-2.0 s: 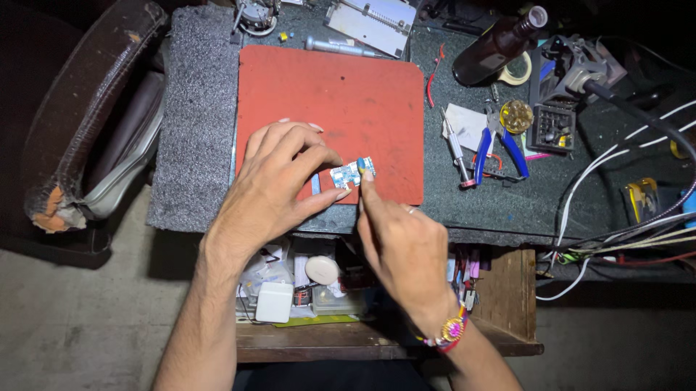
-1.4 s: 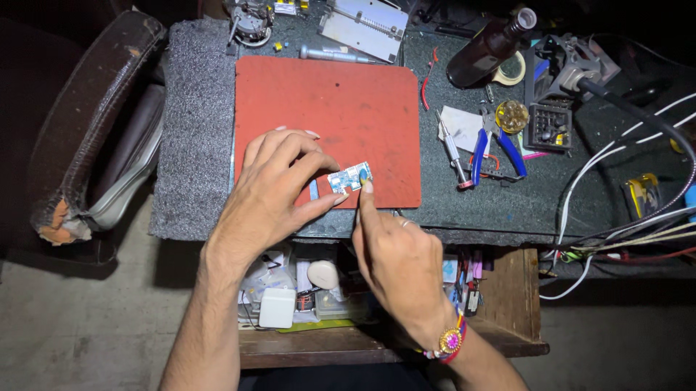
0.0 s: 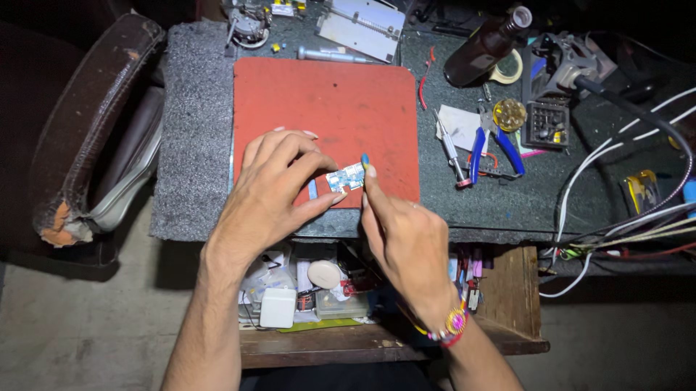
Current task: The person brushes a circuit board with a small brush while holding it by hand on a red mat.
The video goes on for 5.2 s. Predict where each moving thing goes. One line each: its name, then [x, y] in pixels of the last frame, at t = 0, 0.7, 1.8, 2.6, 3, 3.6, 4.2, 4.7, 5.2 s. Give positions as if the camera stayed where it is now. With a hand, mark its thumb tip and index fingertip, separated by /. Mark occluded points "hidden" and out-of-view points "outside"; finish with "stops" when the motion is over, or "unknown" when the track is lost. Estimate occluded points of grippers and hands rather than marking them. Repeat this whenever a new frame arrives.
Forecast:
small blue and white circuit board: [347, 178] [352, 177] [361, 182] [357, 171] stops
blue and green toothbrush: [367, 166] [369, 194] [376, 211] [367, 200] [358, 176] [363, 195] [365, 191] [368, 189] [370, 188]
left hand: [339, 197]/[329, 171] [342, 200]/[329, 174] [360, 212]/[347, 160] [345, 195]/[342, 149] [343, 195]/[340, 152] [349, 200]/[341, 152] stops
right hand: [367, 207]/[367, 169] [370, 231]/[371, 194] [381, 233]/[386, 200] [374, 232]/[375, 202] [362, 207]/[363, 183] [367, 239]/[366, 200] [366, 232]/[367, 198] stops

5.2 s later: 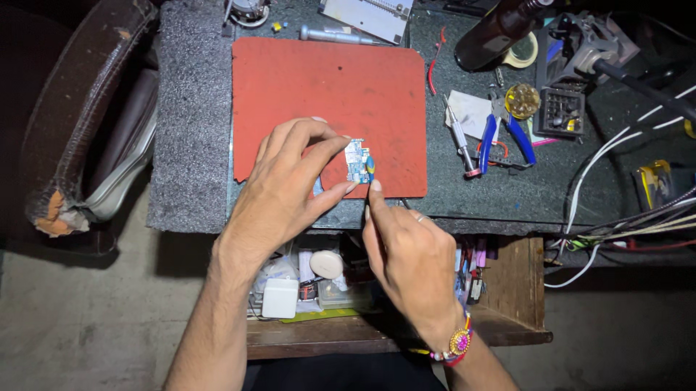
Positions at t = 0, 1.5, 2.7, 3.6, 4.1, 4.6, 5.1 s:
blue and green toothbrush: [371, 177] [356, 196] [359, 179] [369, 186] [375, 184] [369, 199] [363, 174]
left hand: [349, 190]/[343, 142] [334, 171]/[342, 144] stops
right hand: [367, 218]/[371, 183] [359, 243]/[358, 198] [360, 223]/[360, 183] [371, 229]/[371, 190] [373, 225]/[375, 192] [371, 241]/[374, 203] [362, 217]/[364, 181]

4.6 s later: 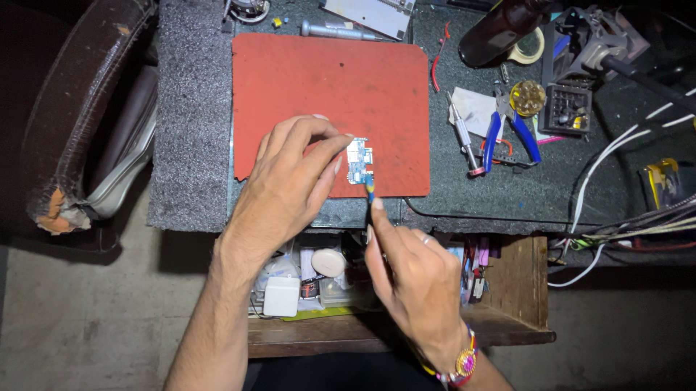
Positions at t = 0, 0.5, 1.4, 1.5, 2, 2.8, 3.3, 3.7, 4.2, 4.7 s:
blue and green toothbrush: [371, 195] [365, 170] [360, 161] [360, 172] [364, 177] [366, 167] [358, 168] [358, 172] [359, 168] [362, 150]
right hand: [372, 238]/[375, 200] [363, 214]/[365, 177] [359, 203]/[362, 168] [359, 213]/[362, 178] [364, 219]/[366, 182] [367, 213]/[370, 172] [357, 210]/[360, 172] [354, 217]/[361, 175] [358, 214]/[363, 174] [360, 195]/[364, 159]

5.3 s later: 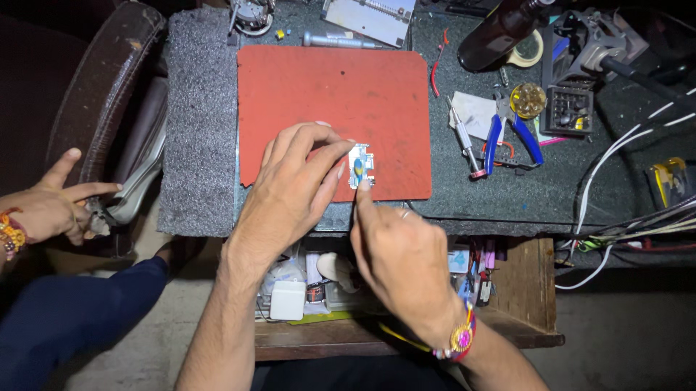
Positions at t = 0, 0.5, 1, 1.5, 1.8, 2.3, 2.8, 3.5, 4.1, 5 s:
blue and green toothbrush: [360, 178] [354, 161] [365, 160] [396, 149] [396, 163] [387, 174] [374, 168] [345, 174] [350, 171] [363, 175]
left hand: [340, 173]/[346, 145] [341, 172]/[350, 134] [349, 182]/[345, 125] [352, 187]/[342, 150] [336, 181]/[347, 154] [353, 188]/[347, 160] [352, 188]/[352, 146] stops
right hand: [359, 223]/[363, 184] [358, 206]/[358, 170] [367, 199]/[367, 167] [414, 163]/[405, 140] [414, 167]/[413, 154] [401, 181]/[404, 164] [406, 176]/[389, 162] [385, 198]/[357, 173] [395, 201]/[360, 171] [409, 202]/[373, 171]

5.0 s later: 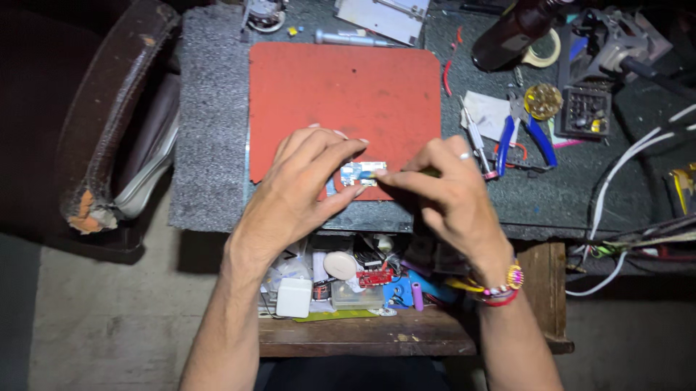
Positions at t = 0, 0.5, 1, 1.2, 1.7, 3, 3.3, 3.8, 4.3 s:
blue and green toothbrush: [372, 175] [370, 170] [362, 170] [374, 169] [387, 168] [392, 159] [392, 159] [410, 177] [378, 165]
right hand: [419, 202]/[382, 170] [414, 194]/[381, 165] [411, 196]/[371, 167] [425, 196]/[385, 165] [438, 187]/[396, 164] [420, 179]/[403, 157] [411, 182]/[403, 159] [408, 186]/[407, 158] [387, 186]/[389, 165]

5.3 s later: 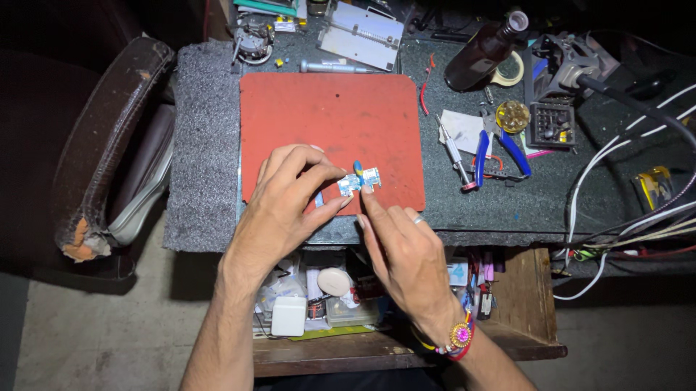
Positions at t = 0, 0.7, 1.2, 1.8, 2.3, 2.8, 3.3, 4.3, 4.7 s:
blue and green toothbrush: [362, 179] [362, 192] [357, 183] [356, 194] [351, 185] [347, 198] [356, 187] [364, 198] [369, 198]
left hand: [343, 204]/[338, 175] [344, 200]/[339, 175] [342, 197]/[338, 174] [336, 200]/[337, 149] [340, 206]/[340, 148] [340, 208]/[344, 151] [340, 208]/[343, 153] [345, 205]/[342, 173] [349, 204]/[342, 170]
right hand: [364, 224]/[365, 187] [365, 236]/[363, 196] [363, 229]/[359, 189] [363, 239]/[357, 199] [362, 231]/[353, 191] [361, 244]/[350, 200] [362, 232]/[357, 193] [370, 240]/[367, 206] [374, 238]/[371, 205]

